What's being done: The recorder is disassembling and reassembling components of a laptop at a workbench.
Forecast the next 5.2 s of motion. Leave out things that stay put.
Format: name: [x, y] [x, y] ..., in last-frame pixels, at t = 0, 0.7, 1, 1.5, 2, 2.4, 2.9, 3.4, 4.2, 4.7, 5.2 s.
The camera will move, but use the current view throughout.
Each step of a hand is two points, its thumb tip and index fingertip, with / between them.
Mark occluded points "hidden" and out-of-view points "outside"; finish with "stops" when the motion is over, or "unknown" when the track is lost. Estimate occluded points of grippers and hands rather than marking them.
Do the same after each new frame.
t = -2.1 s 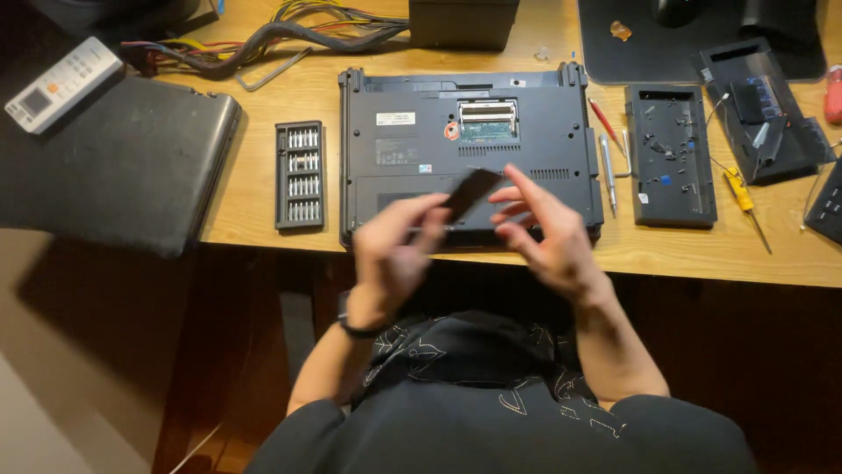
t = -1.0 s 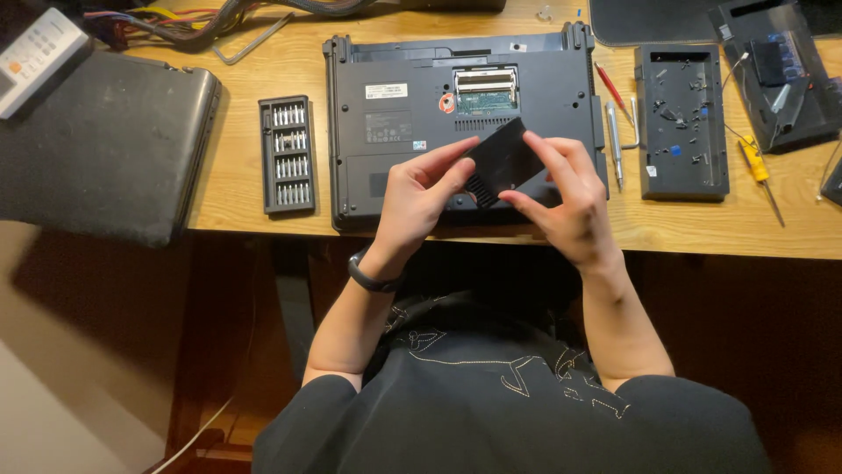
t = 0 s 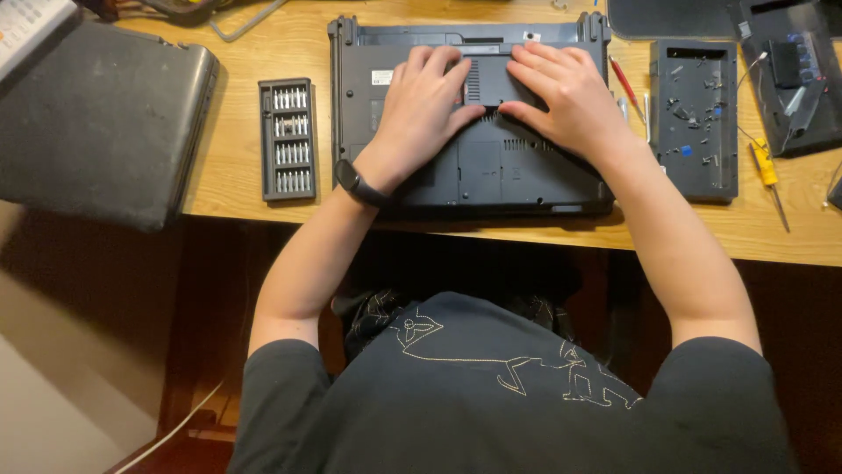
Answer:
small black memory cover panel: [492, 80] [503, 79] [499, 75] [506, 78] [507, 93] stops
silver precision screwdriver: [624, 112] [624, 112] [624, 112] [624, 112] [633, 122] [640, 128] [635, 132] [552, 133] [571, 125] [583, 140] [583, 140]
left hand: [476, 112]/[467, 65] [479, 110]/[477, 69] [485, 103]/[488, 75] [494, 119]/[493, 83] [516, 240]/[516, 167] [513, 240]/[529, 185] [512, 242]/[528, 186] [511, 237]/[526, 185] [513, 238]/[528, 183] [560, 212]/[579, 156] [571, 213]/[588, 155]
right hand: [505, 110]/[516, 68] [507, 108]/[515, 53] [506, 108]/[511, 54] [523, 125]/[519, 105] [600, 121]/[609, 113] [627, 142]/[635, 134] [624, 139]/[638, 138] [545, 133]/[551, 128] [561, 125]/[574, 108] unknown

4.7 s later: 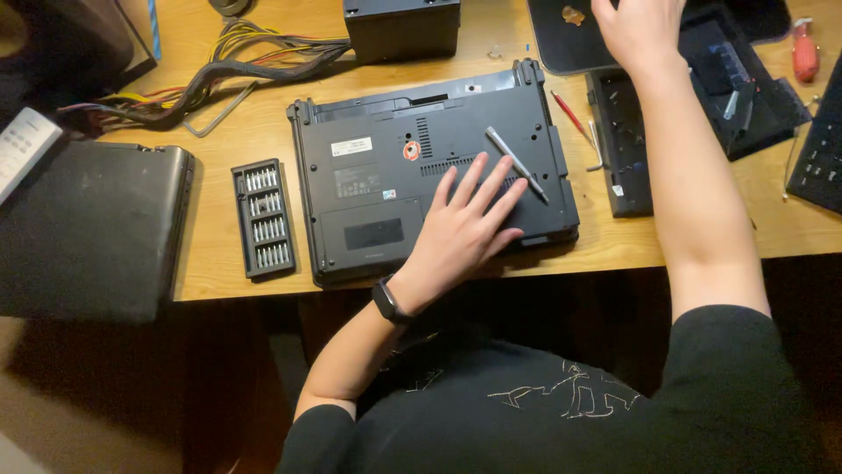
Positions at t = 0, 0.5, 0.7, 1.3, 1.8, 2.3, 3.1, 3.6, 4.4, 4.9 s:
silver precision screwdriver: [517, 165] [517, 165] [526, 173] [483, 183] [466, 176] [462, 182] [416, 179] [410, 172] [420, 174] [423, 177]
left hand: [514, 232]/[517, 180] [523, 232]/[526, 178] [530, 228]/[534, 172] [502, 215]/[497, 184] [502, 215]/[477, 178] [497, 221]/[475, 185] [429, 187]/[421, 168] [429, 198]/[426, 158] [441, 214]/[430, 158] [442, 215]/[434, 162]

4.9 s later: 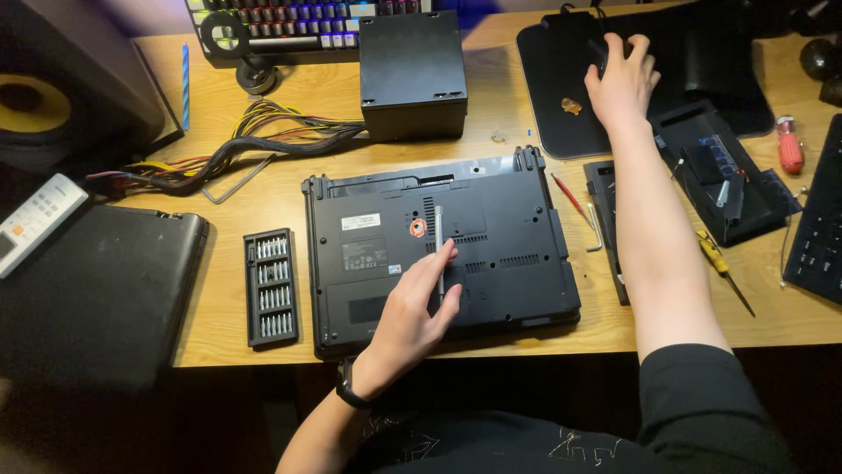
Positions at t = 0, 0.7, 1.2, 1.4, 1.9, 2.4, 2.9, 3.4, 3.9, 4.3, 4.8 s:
silver precision screwdriver: [439, 254] [482, 249] [535, 295] [527, 266] [509, 247] [510, 235] [589, 193] [554, 189] [563, 207] stops
black computer mouse with green logo: [610, 59] [607, 88] stops
left hand: [457, 291]/[451, 242] [455, 286]/[450, 267] [470, 312]/[470, 297] [462, 299]/[453, 272] [460, 295]/[453, 265] [459, 294]/[452, 264] [470, 321]/[452, 260] [457, 324]/[453, 261] [446, 320]/[441, 266] [439, 327]/[439, 276] [421, 332]/[435, 300]
right hand: [593, 71]/[612, 35] [506, 241]/[487, 208] [529, 300]/[521, 295] [515, 272]/[505, 269] [491, 246]/[486, 243] [489, 229]/[486, 233] [567, 192]/[569, 186] [555, 236]/[546, 215] [505, 320]/[513, 266] [507, 328]/[516, 280] [521, 332]/[520, 292]

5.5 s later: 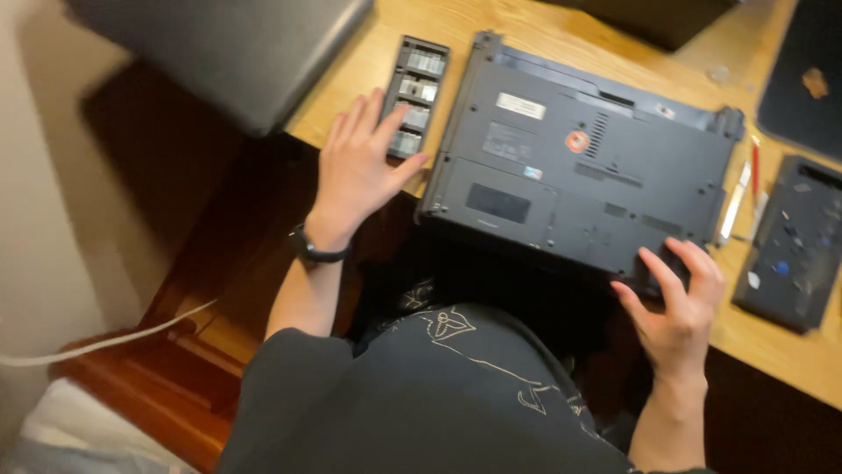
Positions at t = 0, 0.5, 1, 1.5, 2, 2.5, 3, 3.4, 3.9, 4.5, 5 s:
long black laptop battery: hidden hidden hidden hidden outside outside [645, 177] [645, 82] [626, 76] [611, 86] [615, 83]
black laptop with stickers and vents: [579, 167] [579, 167] [579, 167] [579, 167] [579, 167] [579, 167] [579, 167] [579, 167] [579, 167] [579, 167] [604, 172]
left hand: [422, 155]/[404, 109] [456, 149]/[452, 107] [518, 188]/[525, 156] [520, 185]/[529, 155] [521, 191]/[533, 156] [544, 178]/[557, 144] [628, 150]/[640, 115] [583, 46]/[580, 41] [555, 35]/[550, 36] [544, 49]/[544, 45] [547, 49]/[547, 40]
right hand: [620, 286]/[648, 257] [743, 292]/[779, 276] outside outside outside outside [713, 260]/[725, 208] [734, 109]/[738, 94] [710, 81]/[708, 83] [711, 97]/[708, 96] [718, 101]/[717, 99]

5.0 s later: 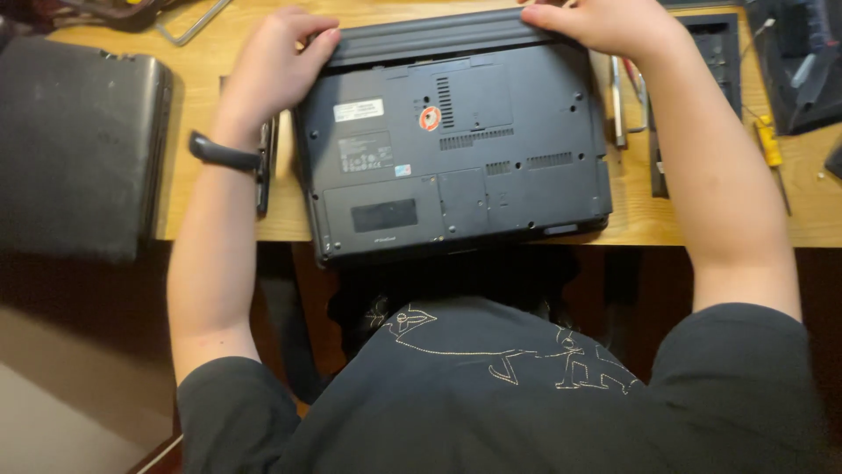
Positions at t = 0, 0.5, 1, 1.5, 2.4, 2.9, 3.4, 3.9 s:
long black laptop battery: [432, 37] [428, 34] [432, 31] [434, 42] [432, 38] [415, 22] stops
white remote control: hidden hidden hidden hidden hidden hidden outside [153, 61]
black laptop with stickers and vents: [450, 142] [439, 132] [441, 130] [450, 137] [446, 136] [431, 124] stops
left hand: [338, 42]/[336, 30] [307, 21]/[315, 31] [314, 22]/[319, 25] [390, 63]/[374, 28] [363, 26]/[357, 28] [275, 90]/[251, 62] outside [142, 110]/[126, 85]
right hand: [528, 17]/[530, 12] outside outside [496, 36]/[503, 16] [497, 5]/[510, 12] [527, 59]/[526, 30] [534, 59]/[540, 23] [522, 83]/[522, 48]

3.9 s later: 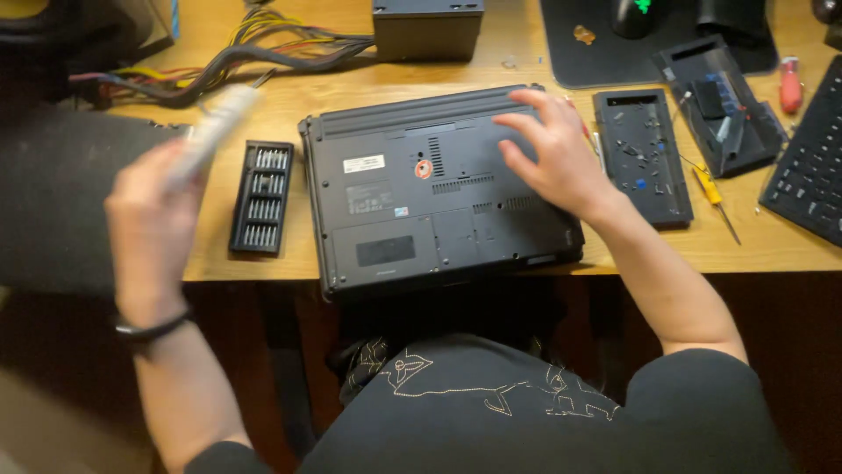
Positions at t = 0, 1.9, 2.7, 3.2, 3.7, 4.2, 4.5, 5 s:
closed dark Dell laptop: [72, 204] [72, 204] [72, 204] [108, 205] [109, 232] [103, 244] [70, 251] [206, 191]
left hand: [192, 174]/[184, 154] [518, 261]/[519, 189] [97, 265]/[71, 253] [86, 257]/[81, 250] [75, 297]/[92, 276] [73, 300]/[95, 278] [77, 321]/[91, 281] [262, 309]/[270, 276]

